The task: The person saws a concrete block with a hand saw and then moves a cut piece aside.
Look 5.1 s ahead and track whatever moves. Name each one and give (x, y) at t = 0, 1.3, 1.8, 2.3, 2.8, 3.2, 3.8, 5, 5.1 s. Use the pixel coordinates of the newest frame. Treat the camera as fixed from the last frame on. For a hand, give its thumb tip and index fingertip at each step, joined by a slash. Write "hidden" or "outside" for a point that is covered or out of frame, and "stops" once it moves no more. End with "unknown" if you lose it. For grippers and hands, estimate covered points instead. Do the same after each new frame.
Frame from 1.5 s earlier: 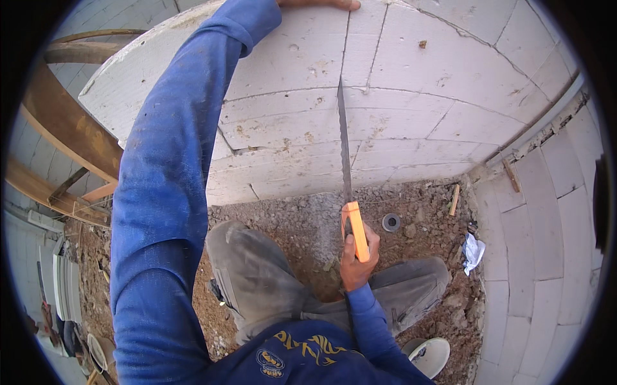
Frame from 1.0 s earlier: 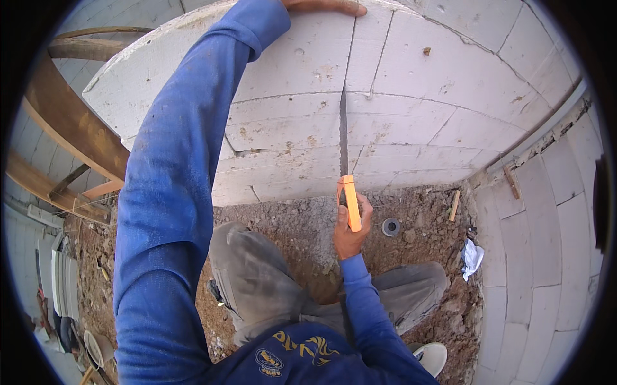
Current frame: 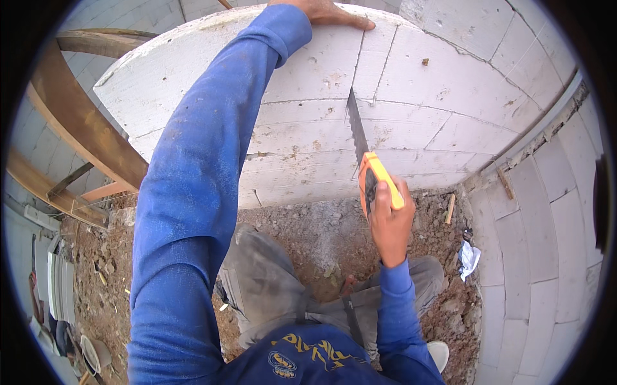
hand saw with orange handle: (365, 154) (347, 200) (349, 181) (361, 157) (362, 141) (363, 151) (372, 221) (376, 214) (366, 166)
left hand: (370, 28)/(317, 12) (358, 20)/(307, 10) (365, 26)/(312, 11) (367, 28)/(315, 13) (364, 24)/(315, 12) (367, 22)/(317, 9) (363, 18)/(313, 8) (368, 20)/(313, 4) (365, 23)/(310, 6)
right hand: (383, 195)/(381, 189) (351, 245)/(354, 232) (352, 220)/(358, 211) (369, 186)/(373, 187) (367, 163)/(370, 162) (370, 181)/(372, 174) (388, 301)/(402, 283) (394, 287)/(405, 271) (383, 200)/(395, 186)

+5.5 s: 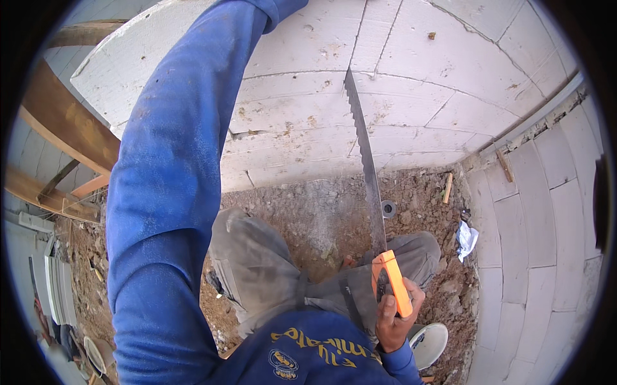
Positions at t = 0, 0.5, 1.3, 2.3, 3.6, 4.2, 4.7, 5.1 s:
hand saw with orange handle: (376, 207) (373, 196) (367, 160) (373, 189) (370, 130) (371, 129) (360, 118) (356, 125)
right hand: (390, 289)/(405, 274) (389, 276)/(401, 261) (385, 214)/(392, 201) (391, 272)/(401, 257) (384, 163)/(391, 146) (385, 152)/(391, 138) (385, 136)/(385, 123) (375, 148)/(379, 136)

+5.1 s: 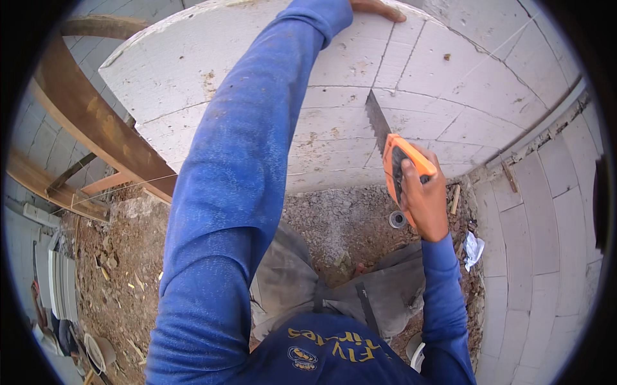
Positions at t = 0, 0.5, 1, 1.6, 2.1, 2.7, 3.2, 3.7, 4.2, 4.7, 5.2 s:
hand saw with orange handle: (389, 141) (409, 139) (404, 142) (405, 186) (404, 169) (407, 152) (412, 182) (414, 167) (414, 145) (444, 285) (421, 288)
left hand: (400, 20)/outside (417, 26)/outside (416, 26)/outside (406, 20)/outside (414, 22)/outside (415, 24)/outside (404, 21)/outside (406, 22)/outside (402, 29)/outside (380, 5)/outside (285, 149)/(279, 118)
right hand: (405, 163)/(407, 151) (419, 156)/(417, 146) (416, 169)/(413, 160) (423, 233)/(428, 211) (418, 203)/(423, 185) (425, 178)/(424, 165) (430, 217)/(429, 198) (425, 190)/(425, 171) (407, 169)/(413, 155) (473, 371)/(468, 360) (393, 316)/(392, 320)

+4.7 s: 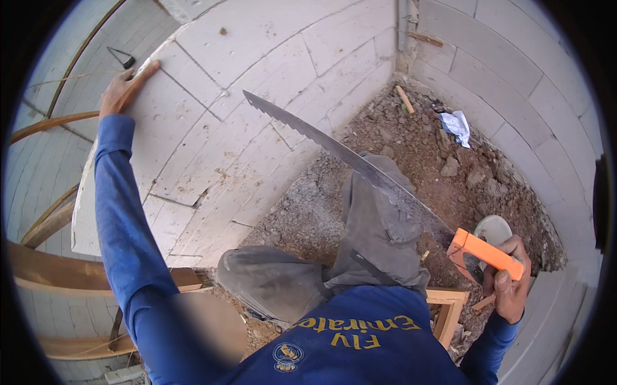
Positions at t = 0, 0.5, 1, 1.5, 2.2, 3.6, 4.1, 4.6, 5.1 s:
hand saw with orange handle: (395, 193) (420, 199) (408, 183) hidden hidden (424, 306) stops
left hand: (151, 73)/(136, 77) (193, 214)/(179, 198) (232, 280)/(222, 281) (234, 274)/(222, 277) (252, 261)/(226, 262) (282, 297)/(307, 327) (283, 355)/(281, 351) (260, 357)/(289, 351) (207, 358)/(220, 357)
right hand: (498, 258)/(493, 243) (416, 244)/(421, 247) (411, 223)/(412, 215) (374, 156)/(375, 143) (332, 186)/(339, 178) (235, 156)/(239, 165) (196, 209)/(210, 204) (157, 294)/(167, 284) (149, 370)/(152, 361)

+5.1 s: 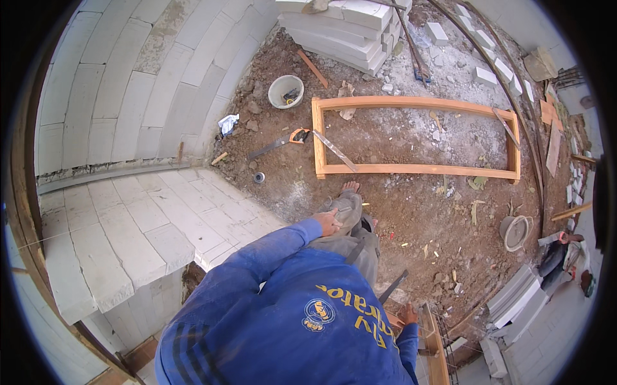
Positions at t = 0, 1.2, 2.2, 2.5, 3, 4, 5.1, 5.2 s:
long white concrete block piece: (231, 250) (231, 250) (231, 250) (231, 250) (231, 250) (231, 250) (272, 278) (273, 284)
left hand: (337, 230)/(341, 226) (335, 188)/(334, 184) (445, 205)/(441, 200) (462, 226)/(463, 219) (456, 272)/(462, 260) (434, 299)/(429, 297) (307, 310)/(294, 325) (308, 312)/(297, 326)
right hand: (408, 299)/(407, 301) (355, 265)/(349, 267) (347, 227)/(346, 227) (368, 253)/(363, 243) (382, 283)/(370, 268) (399, 217)/(410, 205) (340, 225)/(351, 223) (336, 228)/(351, 227)

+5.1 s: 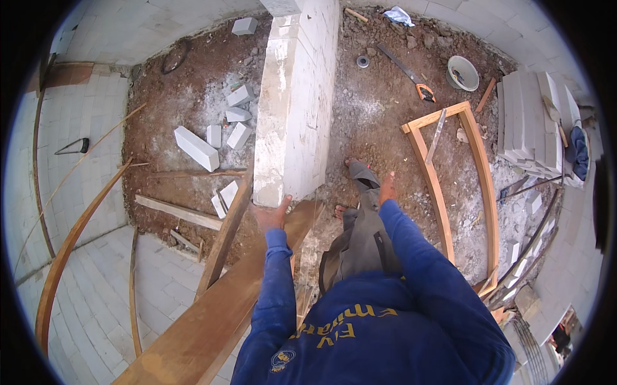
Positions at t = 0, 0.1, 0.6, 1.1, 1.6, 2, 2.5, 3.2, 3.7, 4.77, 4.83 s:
long white concrete block piece: (276, 130) (268, 134) (270, 133) (268, 132) (269, 131) (283, 142) (401, 221) (446, 323) (443, 327) (473, 329) (478, 329)
left hand: (289, 197)/(249, 195) (287, 201)/(250, 199) (287, 208)/(252, 204) (287, 209)/(253, 207) (261, 198)/(267, 195) (302, 219)/(270, 219) (344, 253)/(323, 227) (405, 287)/(426, 267) (420, 289)/(447, 277) (464, 290)/(483, 283) (471, 293)/(489, 287)
right hand: (385, 172)/(382, 179) (378, 170)/(379, 182) (330, 152)/(339, 166) (313, 151)/(329, 150) (299, 111)/(254, 116) (324, 119)/(277, 121) (432, 222)/(417, 191) (421, 328)/(443, 313) (416, 329)/(437, 322) (436, 333)/(456, 328) (440, 333)/(460, 329)

